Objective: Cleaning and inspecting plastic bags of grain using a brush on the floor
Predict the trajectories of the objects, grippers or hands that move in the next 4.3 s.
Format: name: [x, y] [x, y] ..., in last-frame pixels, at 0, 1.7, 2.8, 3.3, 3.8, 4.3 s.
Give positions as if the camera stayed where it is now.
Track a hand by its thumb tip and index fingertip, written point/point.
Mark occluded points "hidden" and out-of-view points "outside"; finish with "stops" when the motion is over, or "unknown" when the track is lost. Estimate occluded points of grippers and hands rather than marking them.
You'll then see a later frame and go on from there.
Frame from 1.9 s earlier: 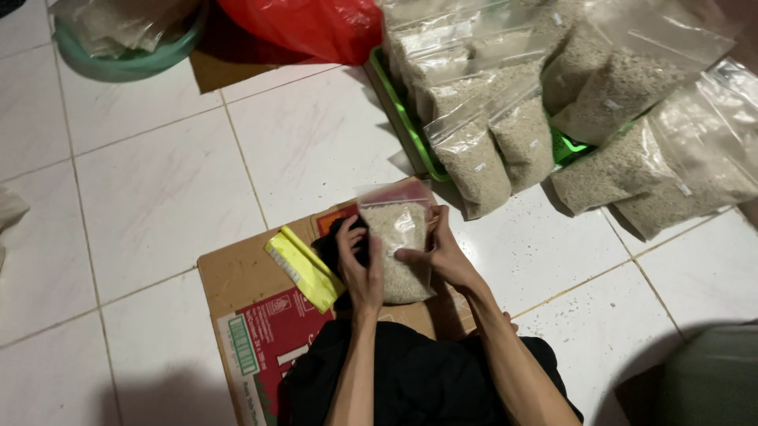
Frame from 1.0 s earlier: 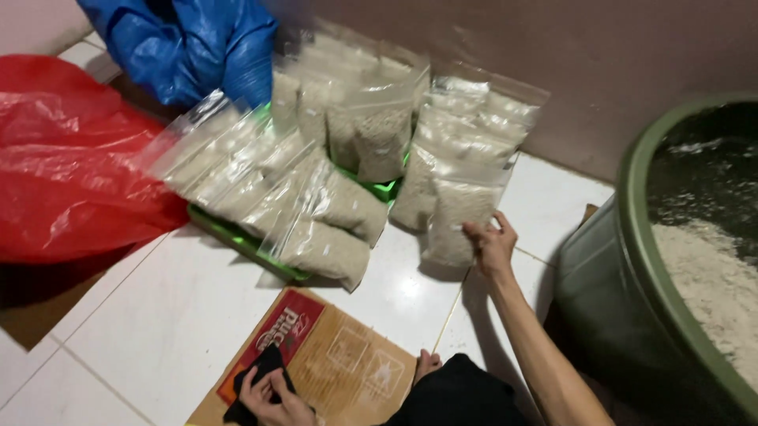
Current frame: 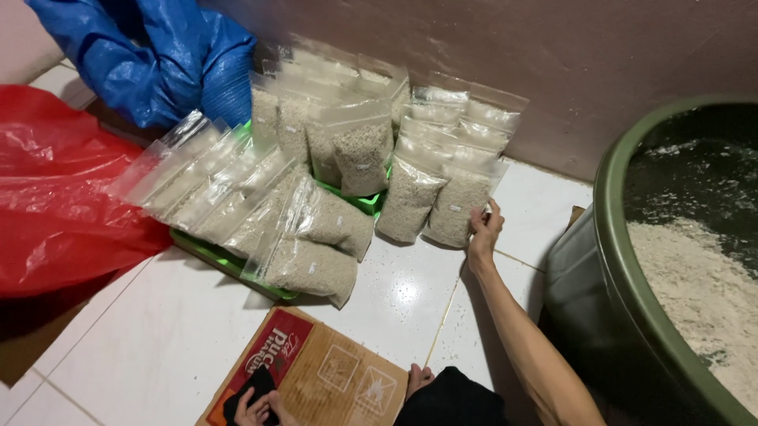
clear zip bag of grain: hidden outside outside outside [111, 420] [280, 364]
left hand: [270, 393]/[252, 388] outside outside outside outside/[140, 416] [280, 365]/[262, 373]
right hand: [476, 208]/[487, 198] outside outside outside [282, 380]/[276, 374] [299, 384]/[294, 332]

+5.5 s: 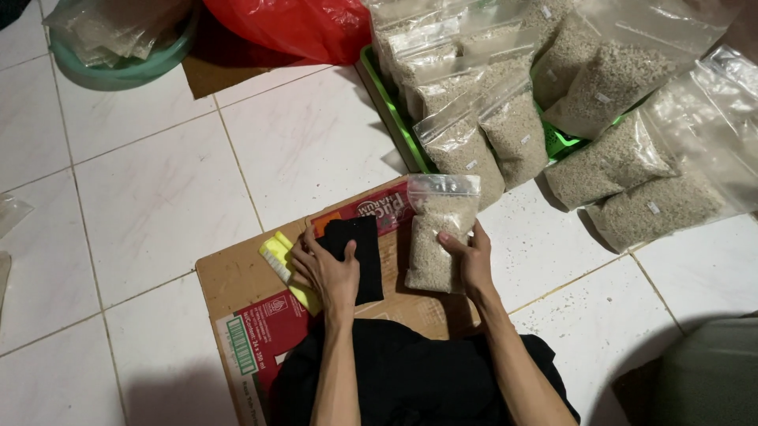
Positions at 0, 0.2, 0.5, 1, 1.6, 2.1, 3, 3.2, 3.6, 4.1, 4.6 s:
clear zip bag of grain: [439, 237] [433, 241] [413, 251] [436, 238] stops
black cloth: [353, 257] [354, 257] [358, 257] [376, 217] [392, 260] [404, 238] [407, 273] [414, 272] [410, 228] [393, 205] [411, 275]
left hand: [352, 236]/[317, 228] [346, 243]/[325, 231] [345, 250]/[336, 227] [380, 237]/[374, 207] [456, 277]/[455, 256] [467, 258]/[463, 240] [471, 290]/[468, 271] [471, 295]/[466, 279] [466, 231]/[467, 222] [438, 198]/[440, 188] [467, 291]/[470, 270]
right hand: [437, 233]/[449, 213] [427, 241]/[442, 218] [410, 250]/[424, 225] [470, 230]/[465, 231] [487, 232]/[483, 230] [500, 230]/[496, 228] [506, 229]/[502, 226] [507, 228]/[503, 226] [506, 227]/[502, 224] [500, 228]/[497, 226] [496, 232]/[493, 229]

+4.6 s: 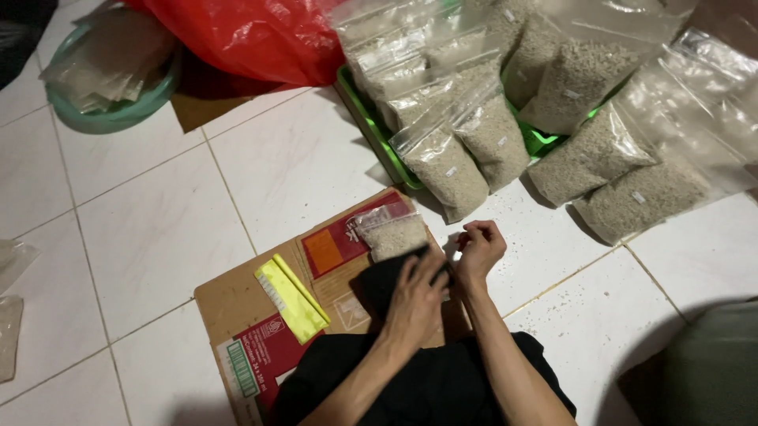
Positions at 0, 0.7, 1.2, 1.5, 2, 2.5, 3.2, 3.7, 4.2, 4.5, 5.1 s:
clear zip bag of grain: [397, 244] [380, 248] [375, 248] [355, 258] [395, 249] [372, 257] [364, 250] stops
black cloth: [396, 282] [323, 277] [315, 276] [316, 278] [320, 277] [322, 277] [385, 273] [379, 218] [363, 215] [371, 270] [375, 306]
left hand: [445, 293]/[446, 271] [294, 255]/[289, 250] [274, 274]/[282, 257] [273, 275]/[282, 258] [279, 271]/[289, 255] [283, 267]/[284, 259] [423, 285]/[423, 247] [406, 222]/[404, 206] [360, 217]/[355, 204] [363, 265]/[362, 245] [322, 252]/[338, 249]
right hand: [471, 231]/[467, 228] [359, 267]/[395, 228] [370, 266]/[396, 221] [356, 267]/[379, 229] [392, 255]/[417, 228] [391, 251]/[402, 245] [446, 236]/[439, 230] [448, 232]/[444, 224] [431, 238]/[428, 226] [390, 308]/[380, 247] [401, 349]/[375, 307]

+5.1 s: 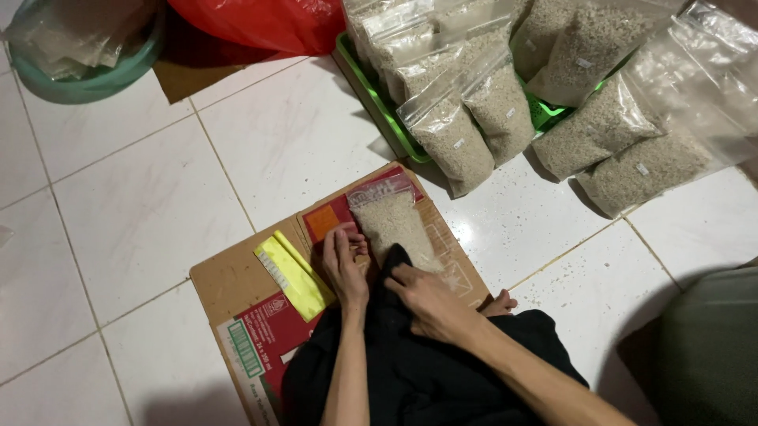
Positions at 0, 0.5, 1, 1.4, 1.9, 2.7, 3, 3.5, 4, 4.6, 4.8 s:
black cloth: [391, 282] [513, 215] [403, 233] [394, 217] [383, 204] [386, 196] [393, 237] [400, 231] [385, 205] [418, 248] [429, 246]
left hand: [338, 227]/[352, 224] [341, 226]/[350, 223] [340, 226]/[343, 223] [337, 222]/[338, 217] [335, 225]/[335, 219] [331, 225]/[335, 223] [329, 229]/[333, 226] [334, 229]/[339, 225] [337, 231]/[342, 226] stops
right hand: [419, 322]/[391, 282] [503, 235]/[507, 214] [421, 248]/[414, 183] [369, 259]/[356, 219] [364, 240]/[349, 204] [360, 228]/[357, 196] [375, 275]/[366, 239] [382, 271]/[372, 236] [366, 241]/[356, 210] [435, 294]/[409, 267] [449, 289]/[414, 260]

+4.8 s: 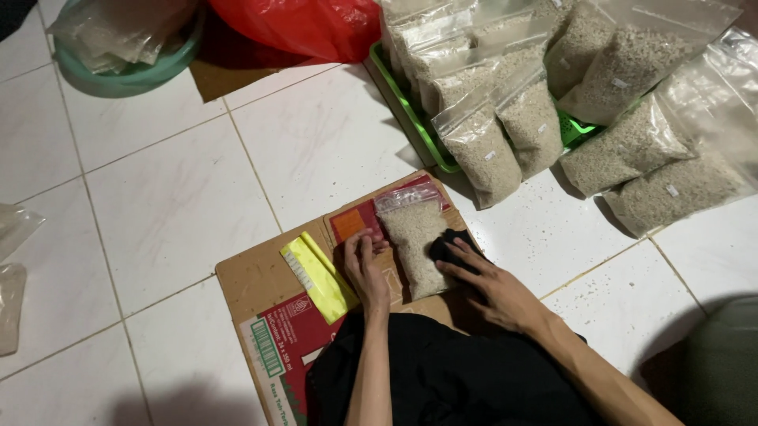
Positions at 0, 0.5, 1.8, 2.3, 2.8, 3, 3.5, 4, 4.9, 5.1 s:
black cloth: [455, 252] [387, 216] [331, 265] stops
yellow sheet of white labels: [319, 277] [305, 256] [395, 226] [416, 222] [414, 228] [407, 222] [397, 219] [416, 228] [418, 234] [419, 236]
left hand: [364, 234]/[371, 231] [330, 247]/[301, 242] [390, 234]/[379, 216] [400, 237]/[391, 218] [408, 247]/[392, 223] [397, 242]/[383, 223] [385, 236]/[372, 225] [392, 238]/[389, 230] [391, 244]/[388, 242] [393, 243]/[388, 238]
right hand: [472, 297]/[439, 265] [388, 246]/[380, 205] [399, 232]/[392, 210] [410, 232]/[414, 221] [411, 232]/[414, 216] [418, 222]/[417, 200] [408, 234]/[413, 194] [401, 245]/[409, 234] [401, 245]/[412, 245] [402, 245]/[412, 246]

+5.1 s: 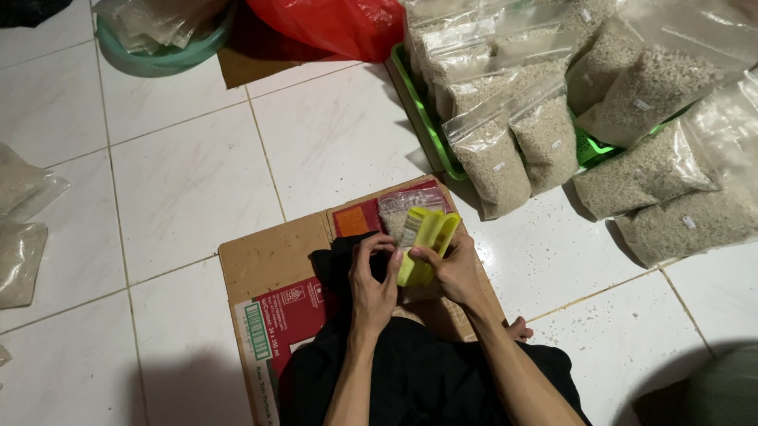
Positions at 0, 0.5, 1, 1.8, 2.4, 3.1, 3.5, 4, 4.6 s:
yellow sheet of white labels: [426, 245] [426, 247] [424, 247] [428, 243] [426, 243] [423, 238] [422, 244] [377, 236] [369, 226]
left hand: [399, 250]/[395, 244] [402, 252]/[395, 252] [399, 253]/[394, 253] [396, 254]/[394, 249] [395, 253]/[395, 249] [393, 251]/[393, 248] [398, 249]/[386, 229] [387, 248]/[349, 227] [374, 249]/[360, 242]
right hand: [408, 252]/[418, 255] [404, 253]/[412, 250] [403, 256]/[413, 258] [407, 251]/[420, 254] [411, 255]/[418, 243] [417, 241]/[423, 230] [424, 237]/[425, 217] [414, 237]/[416, 227] [393, 249]/[389, 245]

